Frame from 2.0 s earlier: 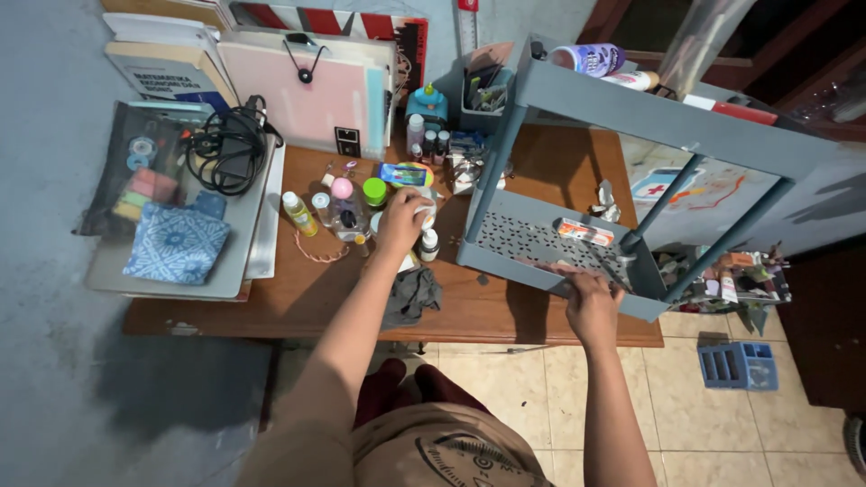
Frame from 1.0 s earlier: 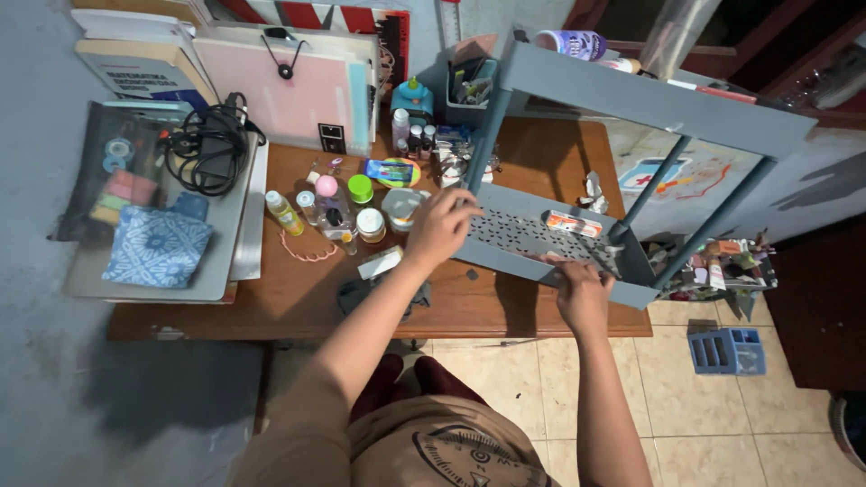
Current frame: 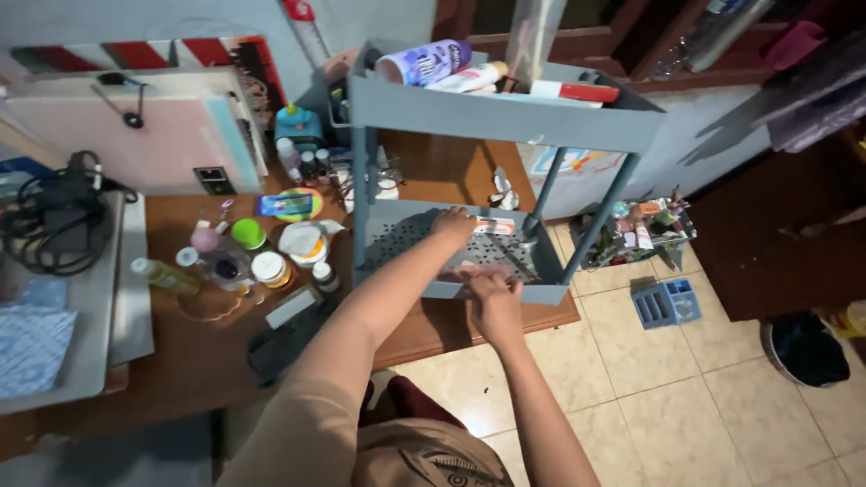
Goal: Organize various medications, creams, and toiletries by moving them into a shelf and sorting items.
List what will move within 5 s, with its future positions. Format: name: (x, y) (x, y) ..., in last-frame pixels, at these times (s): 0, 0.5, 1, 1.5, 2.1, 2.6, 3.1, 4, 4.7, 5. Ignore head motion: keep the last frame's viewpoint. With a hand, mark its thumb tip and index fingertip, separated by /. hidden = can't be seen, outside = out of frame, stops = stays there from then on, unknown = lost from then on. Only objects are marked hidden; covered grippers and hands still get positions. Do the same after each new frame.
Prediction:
grey two-tier plastic shelf: (487, 176) (478, 173) (486, 173) (496, 177) (512, 176) (505, 183) (502, 179) (505, 181) (493, 180) (487, 172)
orange and white ointment box: (494, 226) (494, 224) (501, 218) (492, 211) (400, 245) (288, 244) (299, 291) (287, 302) stops
left hand: (464, 239)/(471, 221) (473, 221)/(475, 211) (485, 234)/(480, 228) (471, 234)/(472, 216) (384, 275)/(386, 261) (287, 270)/(284, 258) (289, 317)/(281, 308) (387, 286)/(393, 277) (503, 251)/(506, 250) (522, 255)/(534, 257)
right hand: (473, 297)/(462, 279) (478, 301)/(466, 289) (481, 301)/(471, 289) (479, 301)/(472, 292) (480, 294)/(465, 280) (481, 301)/(470, 292) (489, 287)/(478, 277) (480, 298)/(466, 284) (488, 308)/(479, 301) (488, 303)/(482, 297)

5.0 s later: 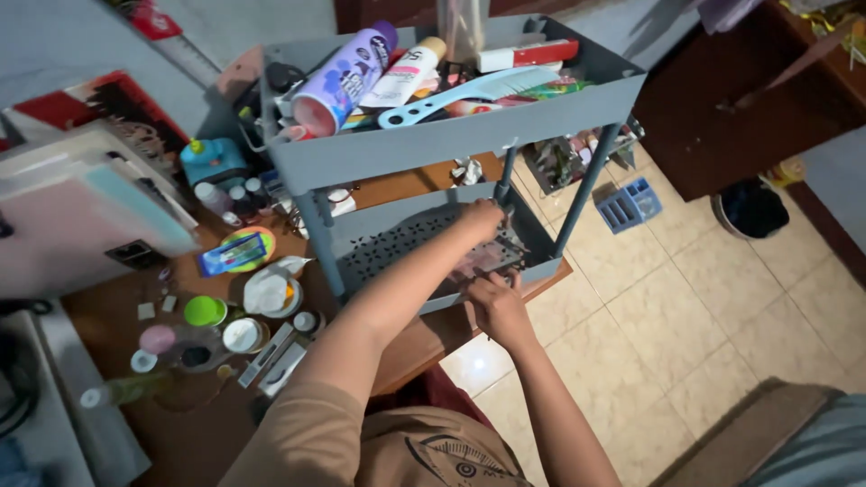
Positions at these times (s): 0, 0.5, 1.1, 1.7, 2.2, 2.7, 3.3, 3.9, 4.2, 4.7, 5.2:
grey two-tier plastic shelf: (440, 162) (447, 164) (448, 170) (467, 168) (464, 173) (469, 177) (468, 179) (480, 174) (470, 173) stops
small clear oval lid: hidden hidden (486, 235) (414, 297) (363, 339) (325, 361) hidden hidden hidden hidden hidden
left hand: (491, 229)/(504, 228) (496, 226)/(494, 222) (477, 242)/(484, 224) (397, 309)/(407, 293) (354, 360)/(368, 347) (314, 382)/(324, 367) (318, 363)/(328, 340) (387, 344)/(380, 343) (423, 297)/(419, 295) (462, 274)/(458, 249) (459, 269)/(460, 255)

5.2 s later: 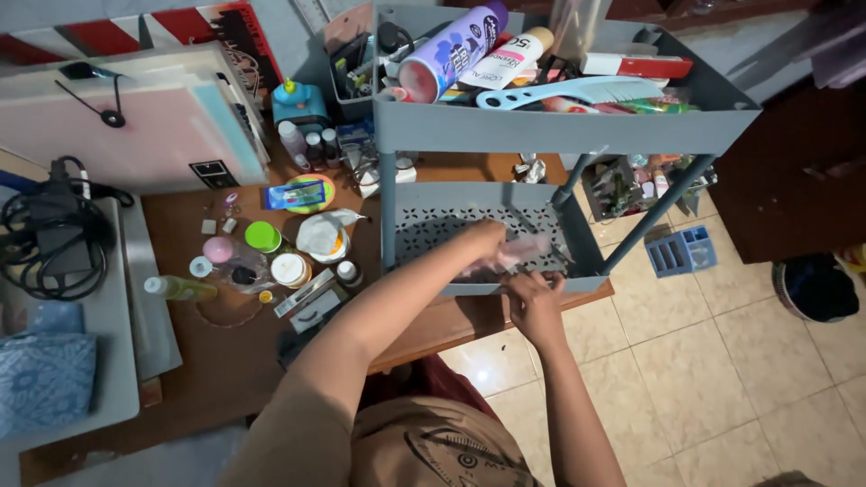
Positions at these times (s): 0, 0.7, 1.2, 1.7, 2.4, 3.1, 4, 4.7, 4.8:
grey two-tier plastic shelf: (534, 156) (531, 149) (531, 152) (530, 152) (538, 155) (539, 157) (501, 161) (515, 157) (516, 159)
long translucent pink case: (511, 253) (504, 205) (454, 188) (464, 197) (463, 201) (448, 310) (253, 347) (230, 344) (230, 344)
left hand: (497, 257)/(501, 244) (495, 211)/(508, 185) (464, 195)/(453, 171) (468, 189)/(469, 185) (467, 202)/(470, 192) (424, 321)/(431, 296) (250, 351)/(246, 334) (307, 344)/(311, 312) (351, 332)/(363, 307)

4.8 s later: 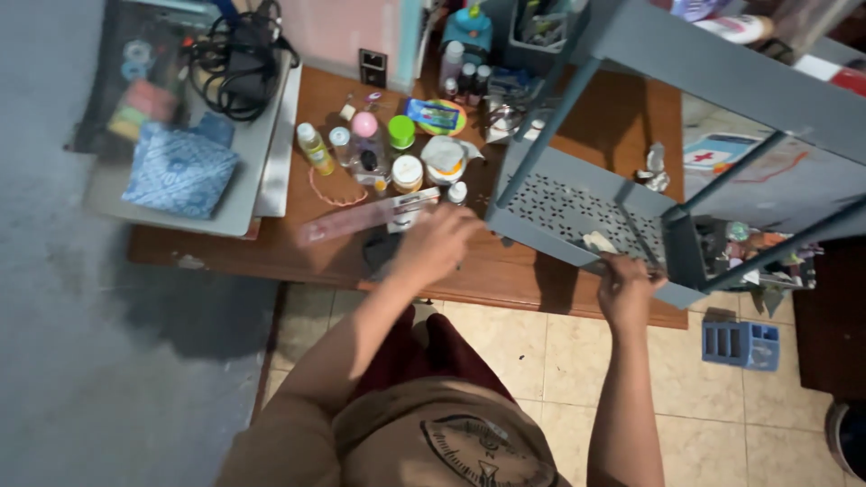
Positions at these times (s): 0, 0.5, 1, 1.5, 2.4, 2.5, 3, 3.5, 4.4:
grey two-tier plastic shelf: (670, 146) (683, 155) (680, 153) (680, 152) (701, 176) (698, 176) (699, 178) (696, 184) (704, 180)
small white paper scrap: (599, 242) (599, 242) (587, 243) (626, 231) (653, 257) (651, 258) (650, 259) (640, 257) (541, 238)
left hand: (459, 241)/(479, 223) (528, 250)/(544, 234) (528, 247)/(543, 232) (527, 248)/(542, 234) (533, 246)/(548, 242) (532, 246)/(546, 243) (529, 248)/(543, 245) (492, 246)/(489, 214) (496, 232)/(494, 211)
right hand: (608, 269)/(601, 257) (597, 267)/(598, 260) (582, 252)/(595, 242) (624, 235)/(631, 238) (651, 259)/(653, 267) (649, 259)/(651, 268) (647, 261)/(648, 269) (639, 259)/(638, 266) (552, 246)/(551, 240)

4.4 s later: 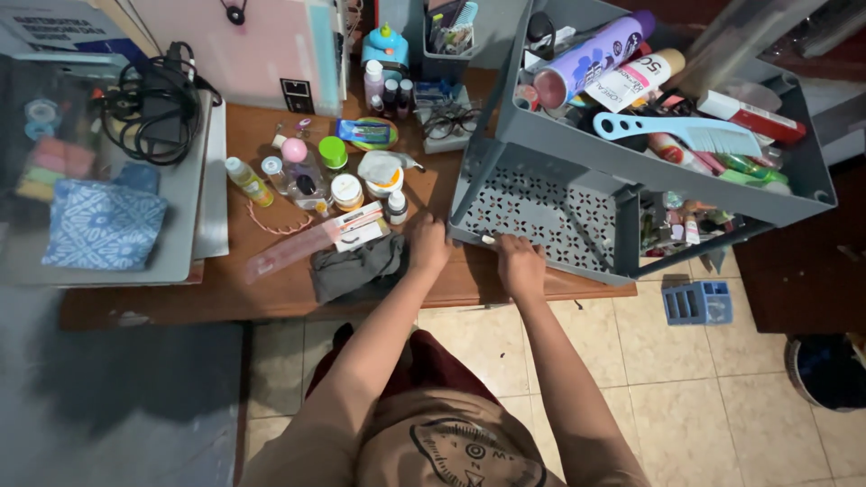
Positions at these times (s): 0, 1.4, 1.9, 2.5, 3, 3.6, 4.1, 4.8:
grey two-tier plastic shelf: (625, 162) (576, 166) stops
small clear oval lid: hidden (353, 245) (307, 252) (294, 246) (307, 238) (320, 244) (310, 232) (350, 233)
small white paper scrap: (489, 239) (407, 234) (387, 234) stops
dark grey cloth: (356, 268) (356, 268) (356, 268) (330, 258) (294, 246) (305, 253) (291, 252) (314, 276)
left hand: (448, 241)/(443, 221) (347, 250)/(346, 240) (300, 255)/(306, 238) (285, 249)/(292, 226) (303, 242)/(305, 233) (320, 238)/(322, 239) (310, 225)/(318, 217) (345, 224)/(352, 219)
right hand: (501, 246)/(499, 240) (417, 231)/(421, 227) (346, 252)/(363, 231) (356, 251)/(363, 248) (302, 239)/(309, 234) (325, 232)/(331, 229) (319, 250)/(297, 224) (347, 262)/(352, 259)

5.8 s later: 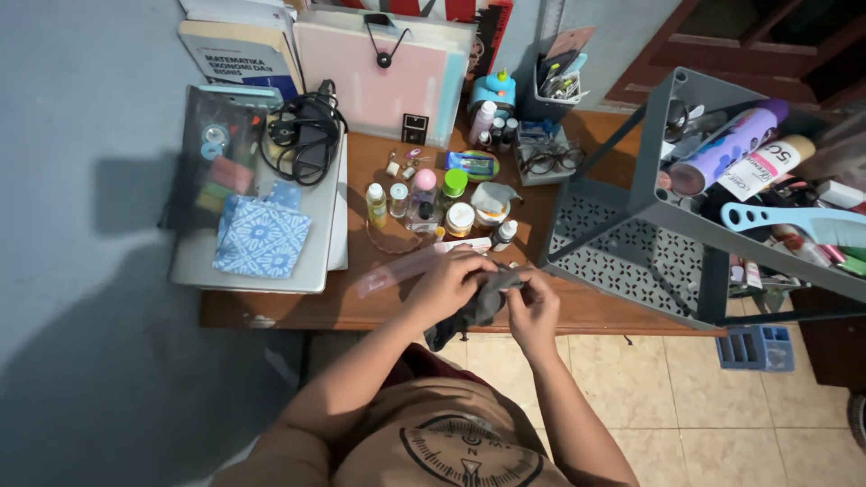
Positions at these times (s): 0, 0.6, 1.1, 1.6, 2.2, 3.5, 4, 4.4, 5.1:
dark grey cloth: (478, 304) (493, 309) (494, 301) (490, 301) (479, 315) (486, 301) (477, 312) (480, 312) (478, 323)
left hand: (483, 277)/(491, 269) (511, 281)/(514, 275) (508, 272)/(510, 267) (497, 258)/(500, 245) (504, 260)/(506, 253) (508, 276)/(501, 269) (508, 310)/(524, 253) (512, 296)/(512, 244) (514, 297)/(521, 262)
right hand: (506, 287)/(504, 285) (520, 286)/(527, 285) (524, 279)/(528, 275) (517, 279)/(517, 261) (514, 272)/(522, 280) (520, 277)/(516, 262) (528, 272)/(520, 263) (525, 273)/(515, 258) (517, 302)/(524, 279)

